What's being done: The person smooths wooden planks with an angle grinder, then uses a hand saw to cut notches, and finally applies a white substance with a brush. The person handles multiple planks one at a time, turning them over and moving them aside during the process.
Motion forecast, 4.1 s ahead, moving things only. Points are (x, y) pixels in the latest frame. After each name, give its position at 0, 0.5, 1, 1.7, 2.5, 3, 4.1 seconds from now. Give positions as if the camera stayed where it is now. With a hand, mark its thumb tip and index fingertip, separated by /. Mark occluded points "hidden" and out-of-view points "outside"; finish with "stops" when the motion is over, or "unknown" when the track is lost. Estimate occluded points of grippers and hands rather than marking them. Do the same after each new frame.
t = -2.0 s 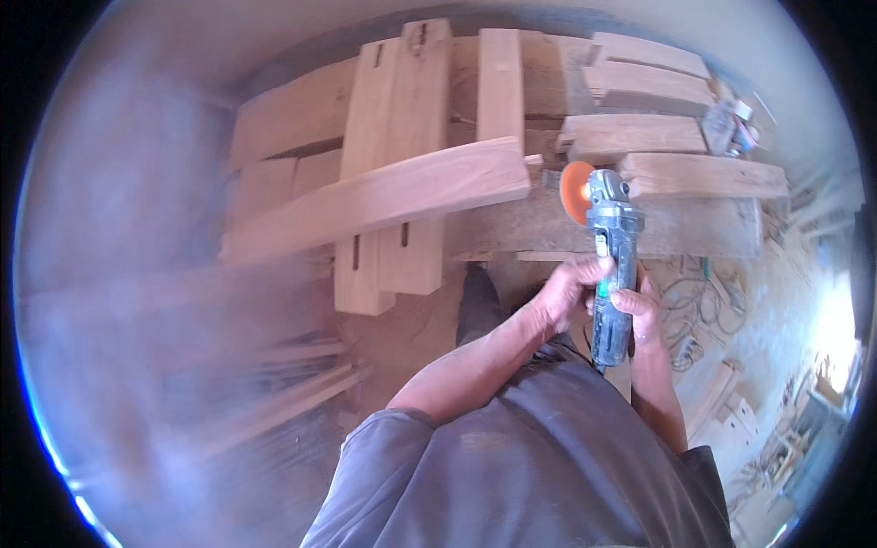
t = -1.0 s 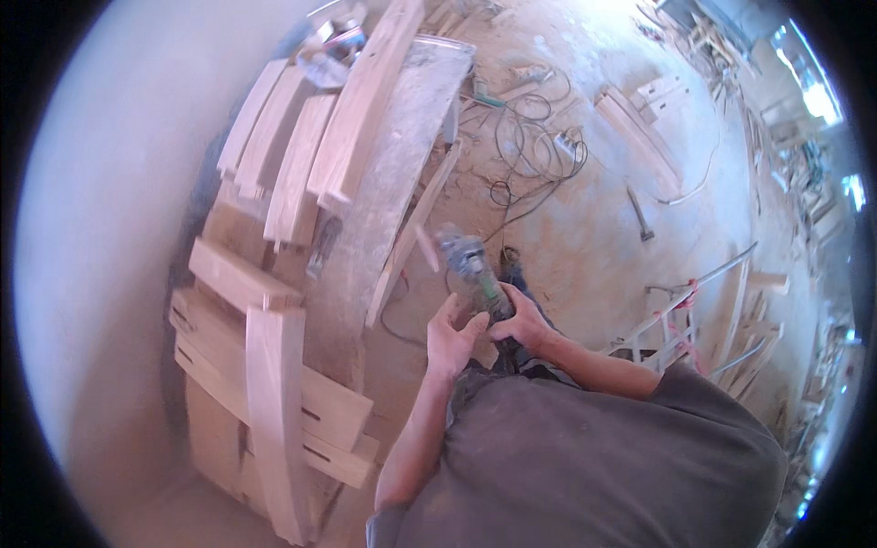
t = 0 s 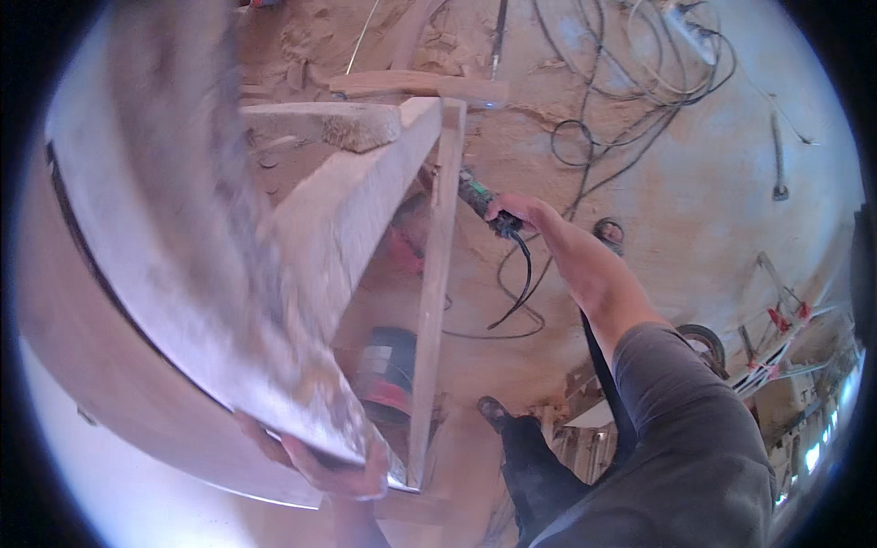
wooden frame saw: (415, 34) (415, 34) (415, 34) (739, 22) hidden hidden hidden
long curved wooden plank with knots: (123, 377) (123, 377) (123, 377) (123, 377) (116, 306) (188, 340) (92, 406)
left hand: (381, 446)/(271, 435) (380, 452)/(272, 434) (396, 422)/(307, 421) (383, 419)/(272, 415) (210, 321)/(105, 299) (342, 417)/(162, 386) (157, 266)/(41, 198)
right hand: (486, 216)/(488, 217) (473, 198)/(473, 200) (490, 129)/(465, 81) (762, 164)/(770, 169) unknown

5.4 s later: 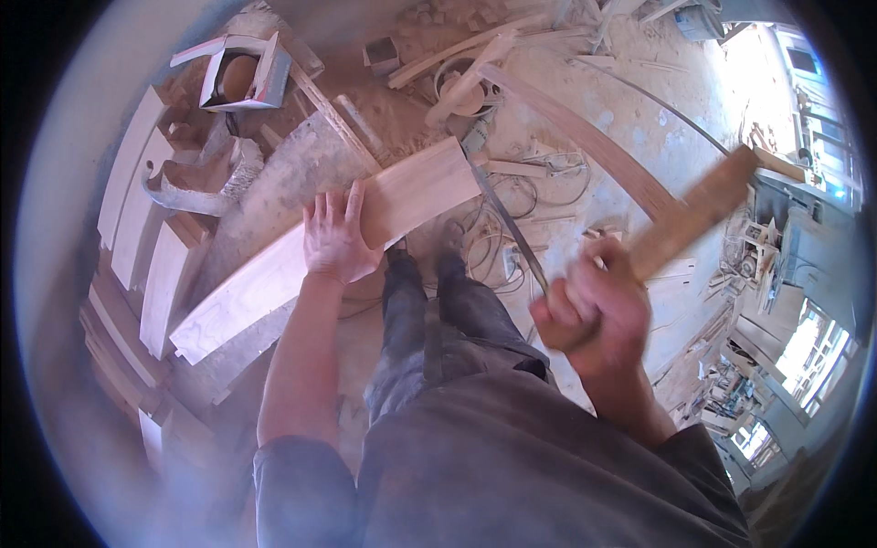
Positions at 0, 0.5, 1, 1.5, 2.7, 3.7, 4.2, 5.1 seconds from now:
wooden frame saw: (589, 141) (572, 136) (568, 146) (566, 153) (589, 200) (576, 269) (603, 199) (563, 138)
long curved wooden plank with knots: (326, 244) (323, 244) (326, 244) (326, 240) (327, 228) (125, 249) (311, 257) (326, 253)
left hand: (374, 245)/(359, 185) (377, 246)/(357, 188) (372, 243)/(354, 183) (367, 243)/(346, 180) (352, 243)/(324, 178) (220, 325)/(101, 268) (216, 302)/(225, 284) (342, 205)/(314, 187)
right hand: (579, 256)/(585, 244) (565, 268)/(568, 252) (559, 283)/(565, 268) (530, 289)/(543, 284) (561, 318)/(567, 317) (552, 326)/(556, 322) (570, 313)/(578, 310) (558, 271)/(567, 262)

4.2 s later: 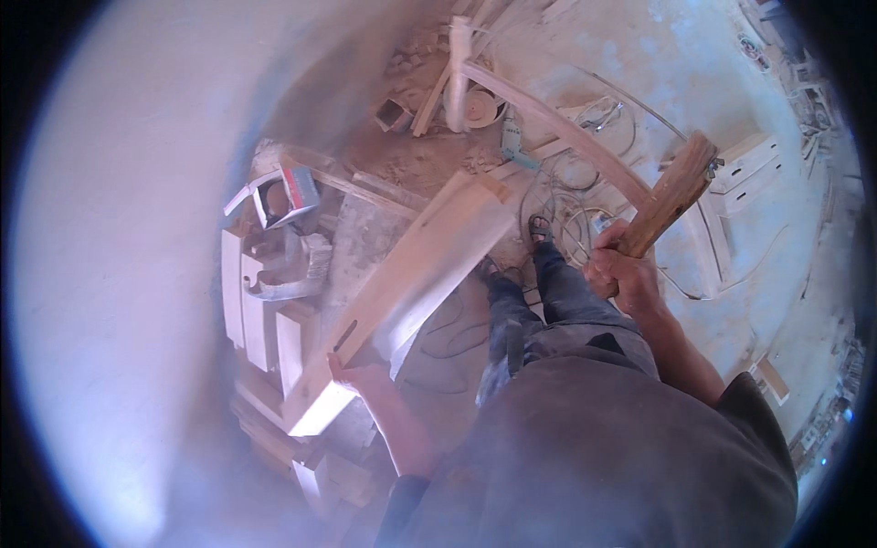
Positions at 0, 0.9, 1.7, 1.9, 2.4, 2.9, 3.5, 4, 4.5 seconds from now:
wooden frame saw: (565, 133) (470, 116) (490, 108) (418, 107) (456, 106) (430, 121) (371, 97) (421, 102) (433, 109)
long curved wooden plank with knots: (397, 299) (398, 290) (401, 288) (398, 288) (399, 287) (392, 281) (358, 262) stops
left hand: (328, 354)/(335, 340) (394, 250)/(369, 246) (400, 243)/(396, 249) (398, 242)/(396, 247) (410, 237)/(394, 245) (431, 268)/(386, 222) (366, 214)/(356, 218) (364, 208)/(363, 223) (368, 212)/(365, 224)
right hand: (596, 255)/(605, 248) (533, 222)/(537, 209) (572, 241)/(569, 235) (478, 179)/(483, 177) (537, 197)/(539, 186) (503, 216)/(504, 205) (420, 167)/(424, 162) (470, 197)/(475, 191) (486, 199)/(492, 201)

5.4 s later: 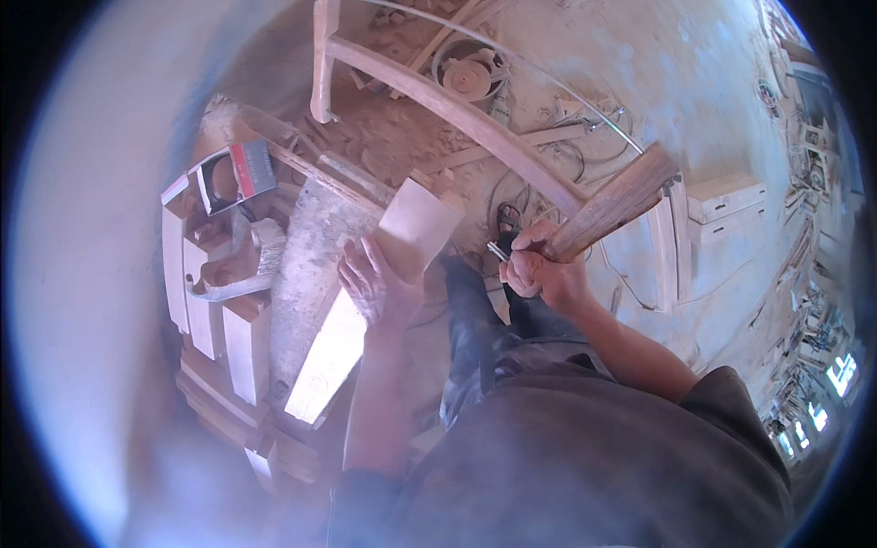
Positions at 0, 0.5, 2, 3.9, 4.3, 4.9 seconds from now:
wooden frame saw: (463, 118) (503, 159) (463, 120) (558, 396) (590, 412) (592, 431)
long curved wooden plank with knots: (367, 299) (366, 294) (360, 276) (566, 293) (645, 298) (714, 240)
left hand: (412, 268)/(358, 234) (407, 267)/(359, 232) (396, 271)/(349, 215) (532, 355)/(547, 316) (609, 344)/(626, 300) (704, 246)/(721, 225)
right hand: (516, 255)/(520, 242) (552, 317)/(557, 313) (491, 242)/(501, 230) (540, 414)/(539, 416) (570, 426)/(570, 425) (592, 448)/(585, 452)

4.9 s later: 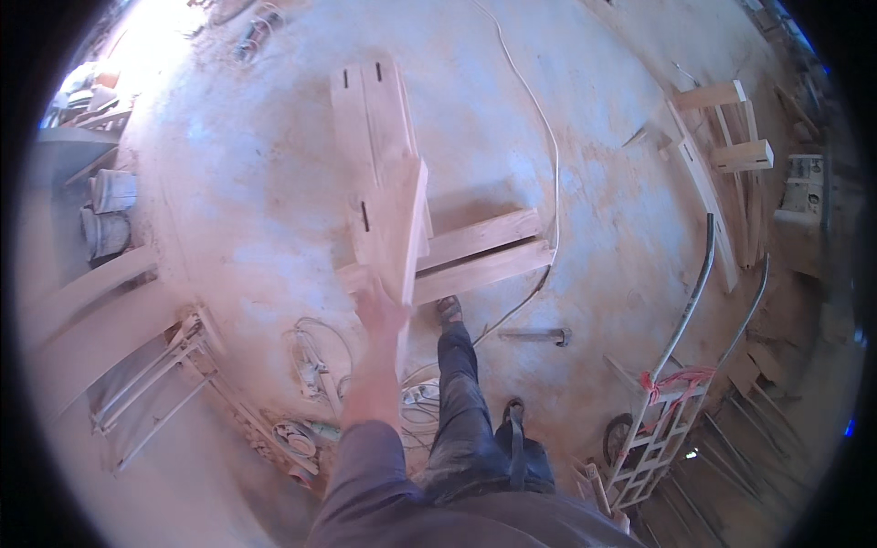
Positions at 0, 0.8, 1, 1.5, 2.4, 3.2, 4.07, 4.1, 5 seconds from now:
wooden frame saw: (598, 490) (614, 402) (620, 389) (562, 388) (475, 509) (547, 527) (540, 510) (543, 510) (510, 532)
long curved wooden plank with knots: (397, 274) (389, 228) stops
left hand: (403, 307)/(369, 270) (444, 374)/(427, 359) (485, 460)/(466, 448) (547, 517)/(537, 517) outside outside outside outside outside
right hand: (603, 510)/(606, 512) (627, 449)/(631, 446) (641, 421)/(644, 420) (608, 389)/(608, 379) (500, 508)/(503, 499) (563, 532)/(566, 527) (556, 513)/(558, 514) (557, 515)/(558, 516) (524, 540)/(524, 540)

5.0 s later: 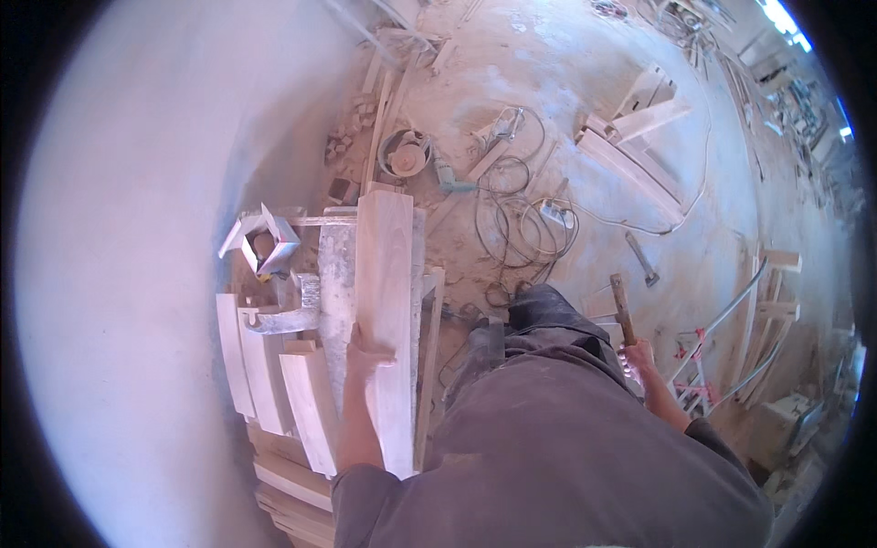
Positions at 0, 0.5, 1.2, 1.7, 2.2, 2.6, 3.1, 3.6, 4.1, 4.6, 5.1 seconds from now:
wooden frame saw: (623, 318) (524, 199) (379, 106) (340, 121) (331, 126) (363, 113) (374, 115) (386, 119) (384, 115) (410, 109) (381, 126)
long curved wooden plank with tenon: (384, 336) (366, 311) (371, 275) (352, 284) (353, 289) (353, 286) (353, 286) (351, 282) (349, 280) (346, 274) (359, 267)
left hand: (391, 358)/(356, 323) (389, 311)/(340, 288) (385, 260)/(352, 229) (351, 236)/(336, 245) (350, 233)/(345, 245) (350, 235)/(345, 245) (353, 235)/(347, 246) (353, 237)/(344, 248) (351, 241)/(340, 253) (378, 265)/(330, 236) (384, 269)/(347, 229)
right hand: (620, 350)/(621, 347) (559, 230)/(558, 220) (445, 145)/(446, 140) (398, 152)/(398, 143) (383, 156)/(385, 148) (433, 146)/(437, 133) (444, 148)/(450, 139) (461, 155)/(465, 150) (453, 157)/(454, 148) (469, 152)/(473, 148) (444, 174)/(442, 166)

